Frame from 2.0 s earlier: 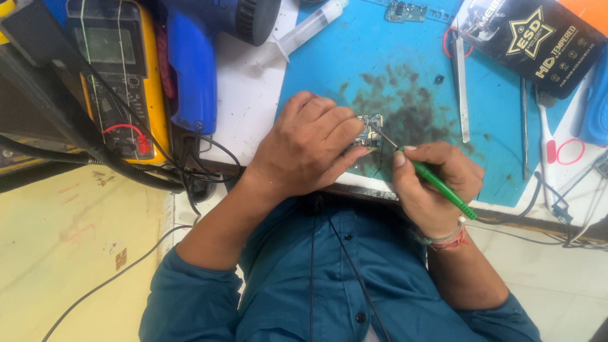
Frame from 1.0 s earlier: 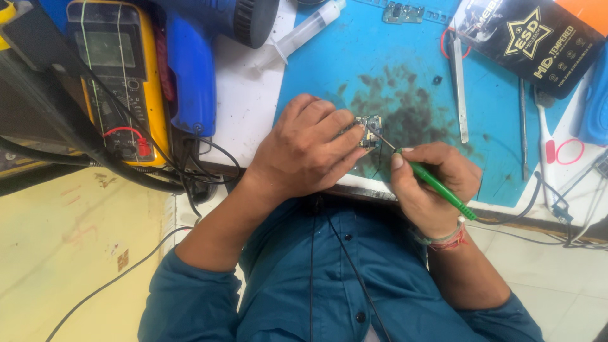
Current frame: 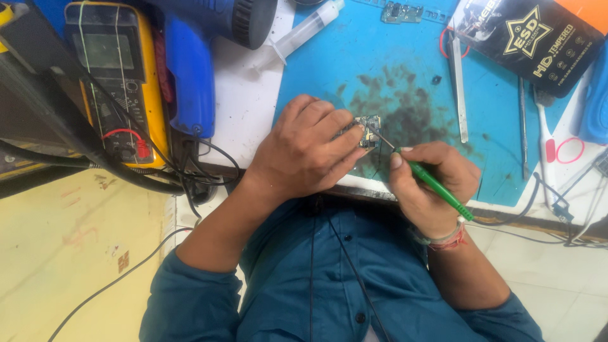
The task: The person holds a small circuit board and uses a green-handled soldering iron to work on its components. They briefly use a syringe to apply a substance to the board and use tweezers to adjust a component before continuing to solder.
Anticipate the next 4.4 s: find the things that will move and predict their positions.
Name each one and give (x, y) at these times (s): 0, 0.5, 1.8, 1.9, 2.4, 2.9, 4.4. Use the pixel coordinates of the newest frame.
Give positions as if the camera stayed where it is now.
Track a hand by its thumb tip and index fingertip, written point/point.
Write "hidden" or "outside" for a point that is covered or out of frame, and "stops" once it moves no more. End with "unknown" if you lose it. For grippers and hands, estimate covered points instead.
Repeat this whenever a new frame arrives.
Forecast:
green-handled soldering iron: (424, 175) (436, 165) (425, 180) stops
left hand: (361, 152)/(356, 129) (361, 153)/(358, 127) (358, 155)/(354, 116) stops
right hand: (396, 154)/(406, 153) (416, 149)/(428, 147) (401, 160)/(414, 158) (400, 160)/(413, 158) (397, 160)/(412, 159) stops

